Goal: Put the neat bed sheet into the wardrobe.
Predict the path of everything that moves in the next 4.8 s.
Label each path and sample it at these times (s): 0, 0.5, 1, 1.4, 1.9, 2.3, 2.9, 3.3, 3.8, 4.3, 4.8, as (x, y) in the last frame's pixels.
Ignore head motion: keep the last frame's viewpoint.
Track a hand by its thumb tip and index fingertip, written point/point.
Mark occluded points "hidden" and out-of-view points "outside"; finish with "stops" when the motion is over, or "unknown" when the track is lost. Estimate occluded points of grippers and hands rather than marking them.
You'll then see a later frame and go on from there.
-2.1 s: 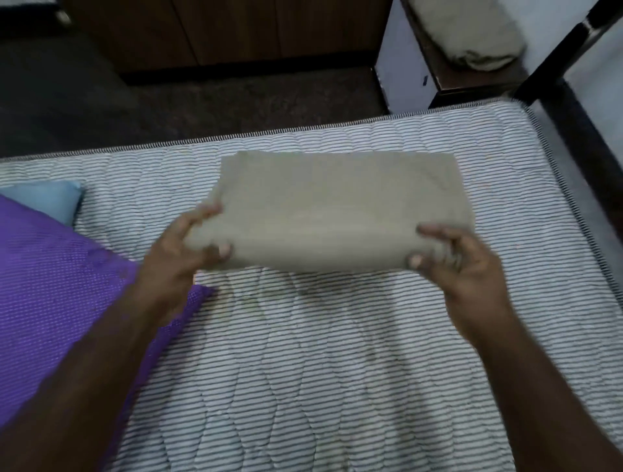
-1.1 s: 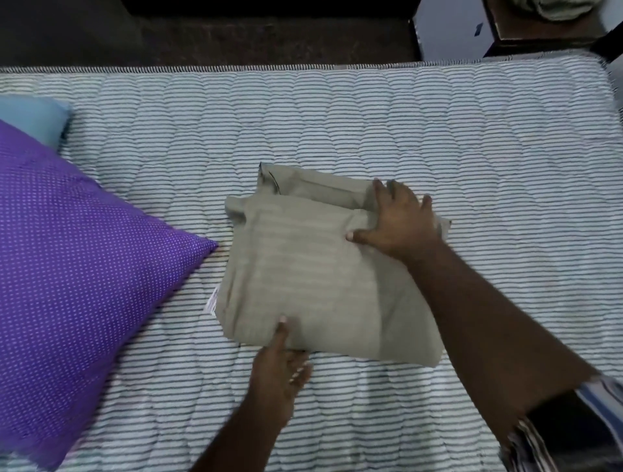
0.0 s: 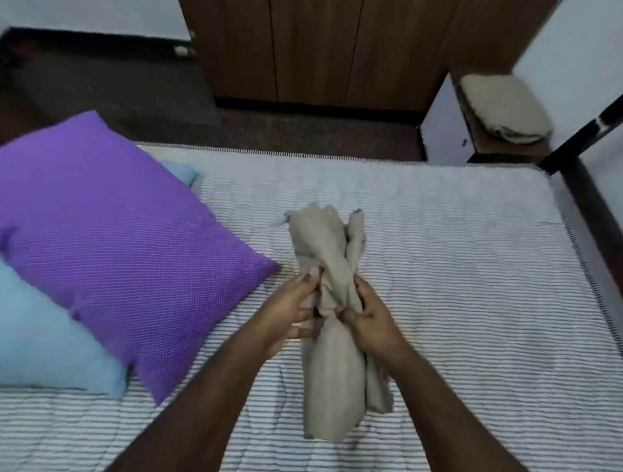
folded beige striped bed sheet: (336, 316) outside outside outside outside outside outside outside outside outside outside
brown wooden wardrobe door: (232, 51) (232, 51) (232, 51) (232, 51) (232, 51) (232, 51) (232, 51) (232, 51) (232, 51) (232, 51) outside
left hand: (318, 268)/(326, 275) outside/(140, 424) unknown
right hand: (336, 311)/(344, 278) (237, 423)/(204, 382) outside outside outside outside outside outside outside outside outside

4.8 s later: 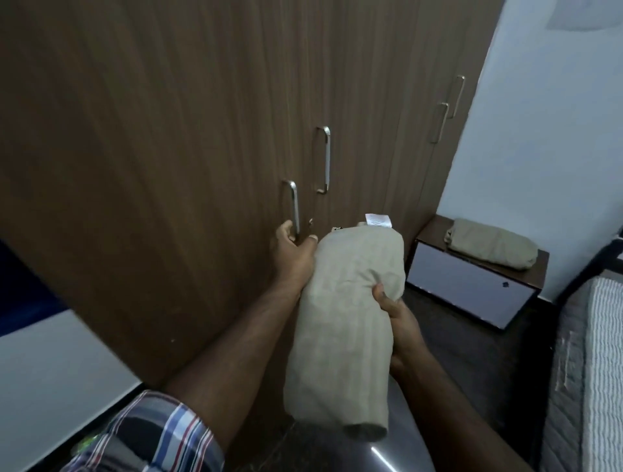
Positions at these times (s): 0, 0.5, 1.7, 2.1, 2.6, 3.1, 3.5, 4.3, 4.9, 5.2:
folded beige striped bed sheet: (347, 326) (349, 294) (338, 285) (367, 301) (325, 414) (261, 338) (226, 328) (161, 220) (159, 208) (160, 200)
brown wooden wardrobe door: (170, 165) (142, 207) (179, 231) (181, 230) outside outside stops
left hand: (315, 235)/(291, 223) (316, 216)/(298, 206) (374, 283)/(347, 272) (437, 211)/(411, 193) (368, 215)/(353, 209) (297, 293)/(308, 312) (285, 296)/(246, 286) (158, 162)/(131, 158) (203, 252)/(177, 239) (236, 340)/(214, 323)
right hand: (372, 286)/(368, 281) (395, 233)/(381, 231) (415, 234)/(386, 236) (441, 254)/(414, 261) (412, 374)/(409, 375) (343, 262)/(313, 261) (335, 299)/(305, 255) (199, 160)/(208, 154) (215, 233)/(206, 209) (247, 332)/(224, 295)

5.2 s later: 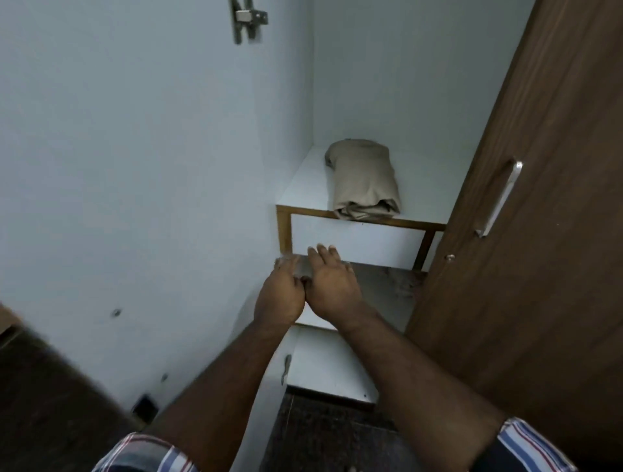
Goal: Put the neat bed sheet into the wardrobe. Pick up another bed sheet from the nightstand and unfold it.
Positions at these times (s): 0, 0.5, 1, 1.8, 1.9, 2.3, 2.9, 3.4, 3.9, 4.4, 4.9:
brown wooden wardrobe door: (141, 195) (141, 195) (153, 204) (310, 140) (316, 135) (326, 129) (338, 123) (361, 131) (361, 131) hidden hidden
left hand: (295, 276)/(296, 257) (111, 408)/(116, 394) (74, 388)/(126, 366) (392, 302)/(402, 305) (403, 292)/(412, 296) (414, 254)/(422, 267) (422, 225)/(422, 239) (424, 237)/(418, 213) outside outside outside
right hand: (302, 277)/(313, 246) (199, 372)/(213, 310) (186, 422)/(189, 342) (441, 324)/(452, 284) (429, 308)/(428, 276) (430, 239)/(427, 250) (427, 215)/(428, 229) (456, 247)/(460, 240) outside outside outside

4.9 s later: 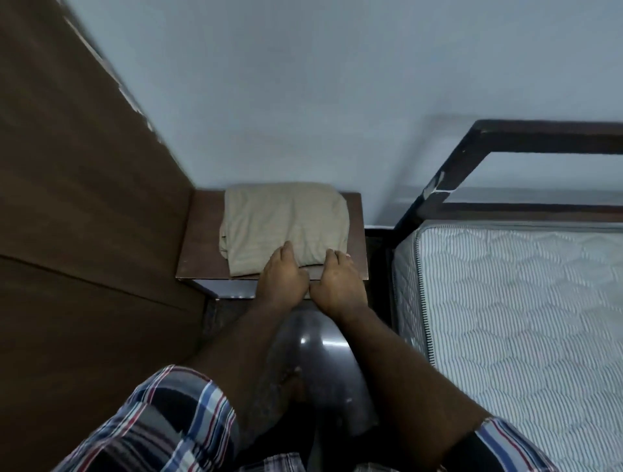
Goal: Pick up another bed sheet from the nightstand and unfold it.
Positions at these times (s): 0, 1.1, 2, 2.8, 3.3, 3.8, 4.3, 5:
beige bed sheet: (285, 224) (314, 208) outside outside outside outside outside outside
left hand: (300, 272)/(284, 243) (305, 190)/(311, 201) outside outside outside outside outside outside
right hand: (307, 274)/(330, 255) (310, 211)/(327, 185) outside outside outside outside outside outside

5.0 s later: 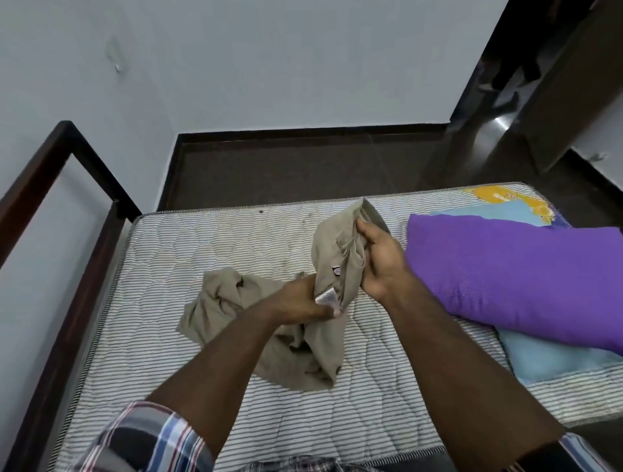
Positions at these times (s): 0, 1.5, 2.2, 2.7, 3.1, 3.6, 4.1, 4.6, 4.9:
beige bed sheet: (292, 326) (300, 318) (311, 301) (295, 326) (296, 313) (292, 331) (299, 310) (302, 312) (299, 320)
left hand: (341, 312)/(335, 286) (300, 230)/(312, 239) (282, 237)/(282, 235) (303, 235)/(303, 237) (290, 224)/(294, 224) (314, 242)/(316, 246) (254, 235)/(262, 233) (269, 232)/(266, 241) (289, 222)/(290, 227)
right hand: (353, 222)/(341, 221) (332, 261)/(332, 253) (397, 232)/(416, 216) (292, 283)/(300, 246) (337, 235)/(331, 249) (310, 257)/(307, 272) (372, 235)/(364, 236) (367, 255)/(386, 217) (304, 225)/(305, 231)

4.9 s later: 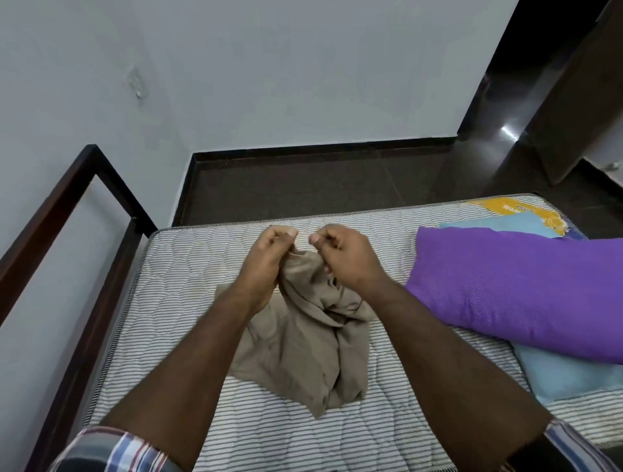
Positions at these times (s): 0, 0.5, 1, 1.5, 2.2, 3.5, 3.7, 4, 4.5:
beige bed sheet: (307, 331) (303, 337) (312, 327) (319, 295) (325, 303) (307, 223) (293, 232) (286, 270) (260, 318)
left hand: (297, 236)/(298, 240) (317, 247)/(303, 247) (333, 276)/(332, 272) (287, 264)/(292, 266) (296, 263)/(288, 266) (192, 143)/(189, 148) (170, 141)/(173, 147) (225, 220)/(214, 216) (298, 283)/(299, 294)
right hand: (311, 238)/(312, 244) (307, 249)/(321, 258) (340, 196)/(346, 205) (458, 136)/(461, 145) (391, 156)/(396, 167) (497, 67)/(478, 62) (482, 91)/(475, 86) (374, 202)/(389, 214) (305, 306)/(294, 305)

